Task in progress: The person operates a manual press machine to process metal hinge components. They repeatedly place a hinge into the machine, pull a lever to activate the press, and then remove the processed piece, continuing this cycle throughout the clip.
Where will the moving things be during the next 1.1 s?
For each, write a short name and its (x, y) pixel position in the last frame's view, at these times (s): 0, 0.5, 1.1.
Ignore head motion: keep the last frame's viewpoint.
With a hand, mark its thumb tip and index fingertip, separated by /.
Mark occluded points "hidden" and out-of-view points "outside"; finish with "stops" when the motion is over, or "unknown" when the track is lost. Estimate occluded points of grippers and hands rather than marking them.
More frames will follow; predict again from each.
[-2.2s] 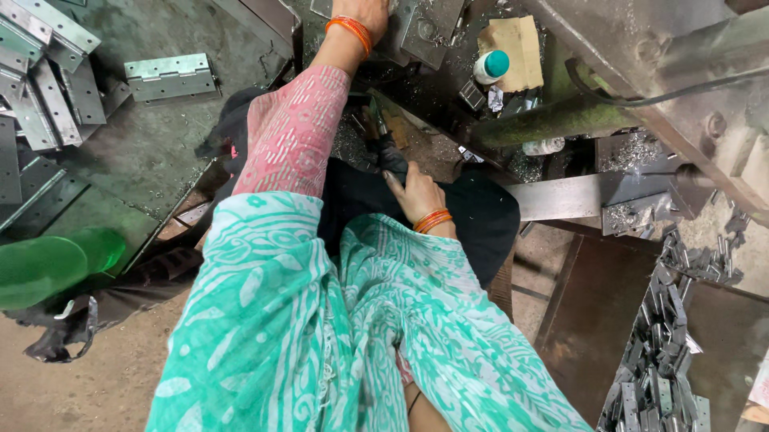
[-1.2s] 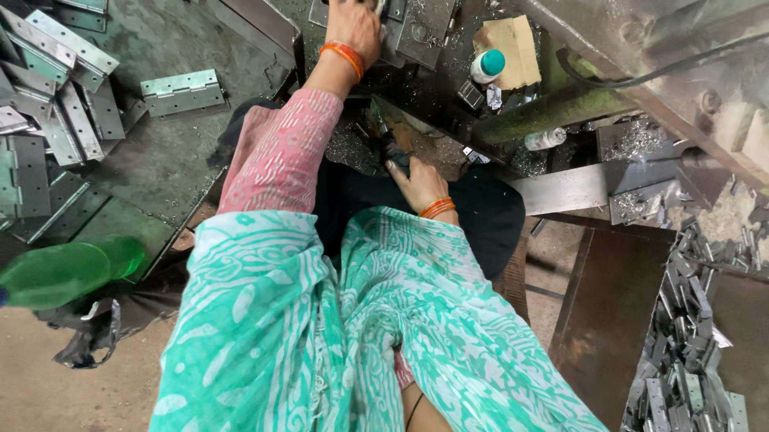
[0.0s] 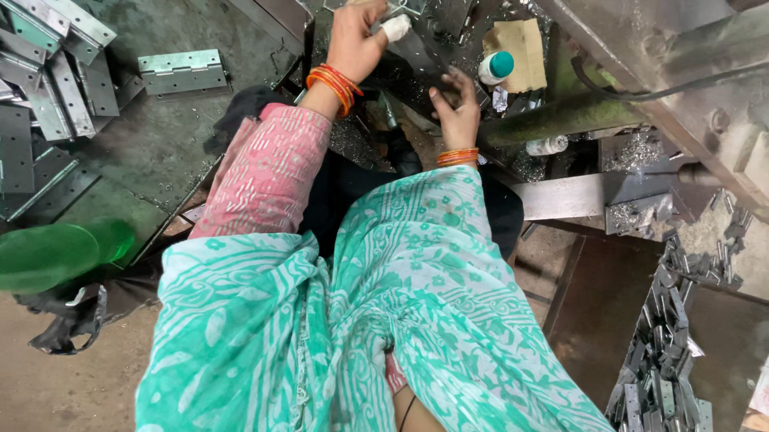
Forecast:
press lever with black wrapped handle: (400, 150) (400, 150) (387, 132)
steel hinge: (415, 58) (405, 32) (393, 13)
right hand: (433, 86)/(451, 68) (421, 64)/(433, 49) (379, 148)/(391, 117)

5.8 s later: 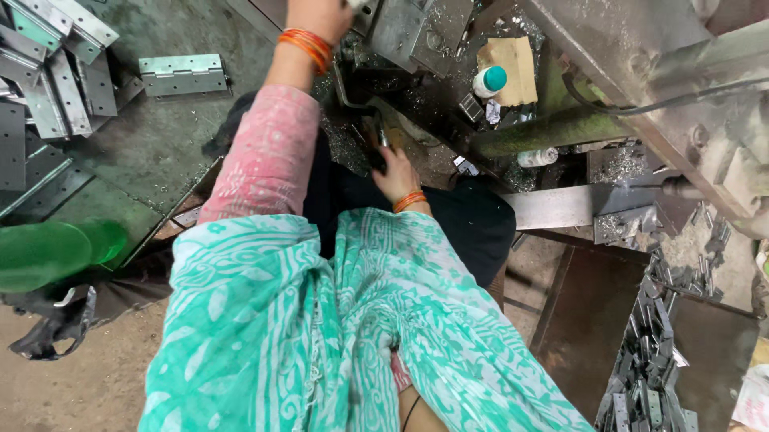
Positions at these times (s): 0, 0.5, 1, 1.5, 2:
press lever with black wrapped handle: (377, 156) (387, 143) (393, 145) (391, 147) (380, 145)
steel hinge: (183, 74) (181, 73) (197, 80) (211, 86) (266, 8)
right hand: (371, 169)/(377, 142) (379, 152)/(385, 134) (387, 152)/(391, 133) (384, 156)/(388, 136) (371, 155)/(378, 136)

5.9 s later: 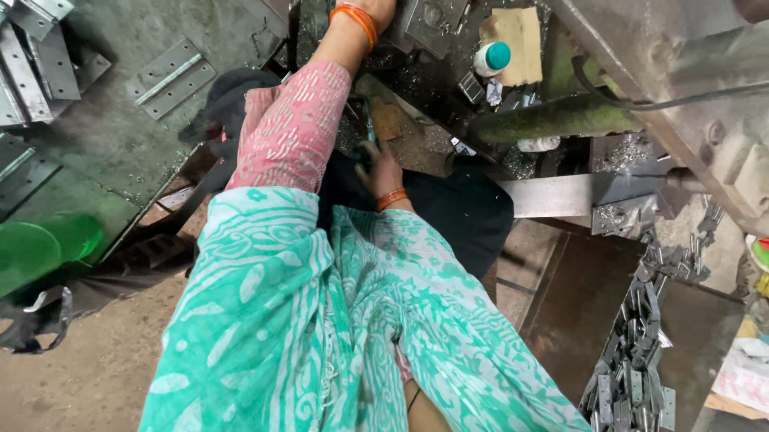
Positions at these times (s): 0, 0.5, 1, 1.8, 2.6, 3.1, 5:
press lever with black wrapped handle: (365, 156) (376, 127) (378, 124) (389, 138) (384, 120) (373, 139) (367, 158)
steel hinge: hidden outside (389, 0) (441, 23) outside outside hidden
right hand: (355, 165)/(358, 141) (372, 135)/(379, 109) (374, 133)/(379, 111) (452, 48)/(466, 40) (378, 126)/(384, 101) (367, 152)/(374, 121) (354, 161)/(358, 134)

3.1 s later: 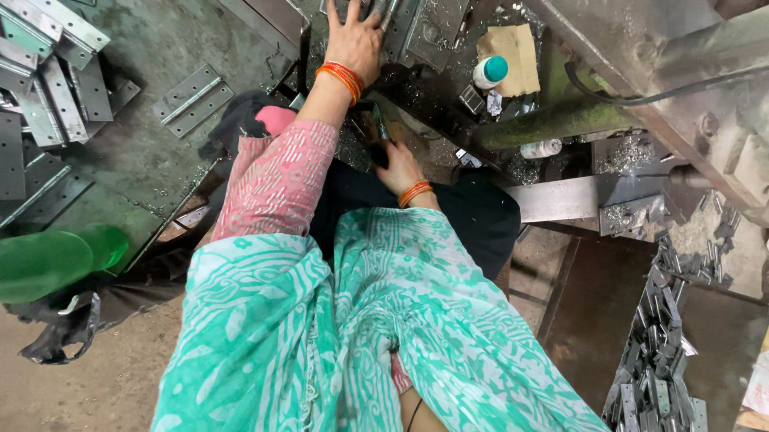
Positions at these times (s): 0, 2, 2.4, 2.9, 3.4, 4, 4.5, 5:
press lever with black wrapped handle: (380, 151) (375, 168) (384, 141) (371, 165) (392, 144) (406, 149) stops
right hand: (374, 164)/(380, 135) (362, 174)/(366, 147) (379, 153)/(386, 130) (363, 175)/(366, 148) (384, 150)/(390, 121) (401, 169)/(416, 140) (365, 191)/(365, 168) (361, 190)/(362, 168)

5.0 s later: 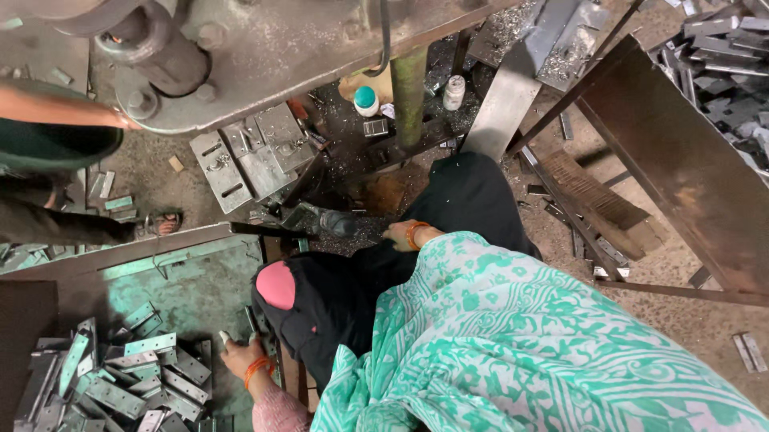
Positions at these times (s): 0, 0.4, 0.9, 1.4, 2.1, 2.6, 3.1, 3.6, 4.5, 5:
steel hinge: (248, 328) (248, 328) (248, 328) (248, 328) (248, 328) (248, 328) (248, 328) (248, 328) (248, 328) (261, 310)
left hand: (255, 328)/(219, 330) (281, 281)/(255, 269) (420, 274)/(416, 261) (383, 242)/(379, 229) (388, 230)/(380, 224) (393, 228)/(383, 227) (391, 231)/(382, 227) (385, 229)/(373, 224) (382, 244)/(368, 232) (269, 304)/(246, 305)
right hand: (393, 250)/(380, 236) (390, 244)/(378, 231) (387, 231)/(376, 220) (383, 233)/(375, 223) (366, 240)/(359, 237) (365, 225)/(357, 237) (366, 225)/(364, 235) (378, 210)/(374, 209) (399, 185)/(393, 184) (396, 173)/(389, 173)

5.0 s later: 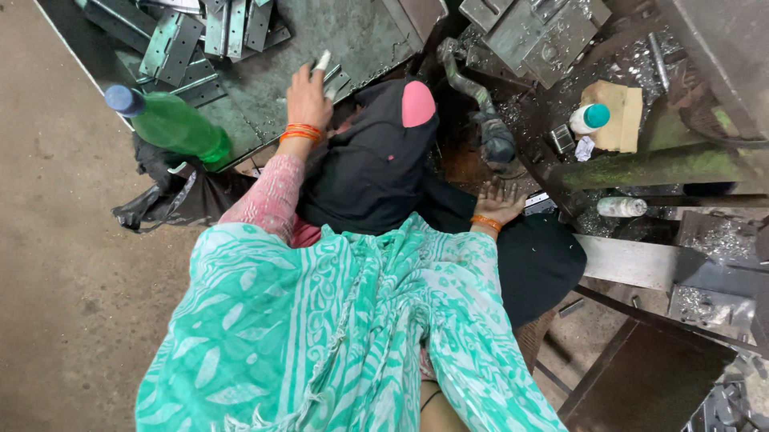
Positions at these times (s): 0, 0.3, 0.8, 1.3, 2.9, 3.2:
steel hinge: (329, 82) (325, 84) (304, 86) (299, 60) (211, 73) (207, 69)
black cloth: (402, 186) (402, 186) (402, 186) (402, 186) (373, 154) (428, 175)
left hand: (334, 88)/(324, 62) (321, 93)/(306, 55) (302, 86)/(281, 44) (290, 58)/(271, 31) (193, 109)/(161, 74) (189, 107)/(159, 73)
right hand: (507, 171)/(501, 164) (507, 172)/(500, 165) (456, 180)/(462, 172) (471, 179)/(493, 161) (339, 70)/(329, 43) (343, 183)/(346, 157)

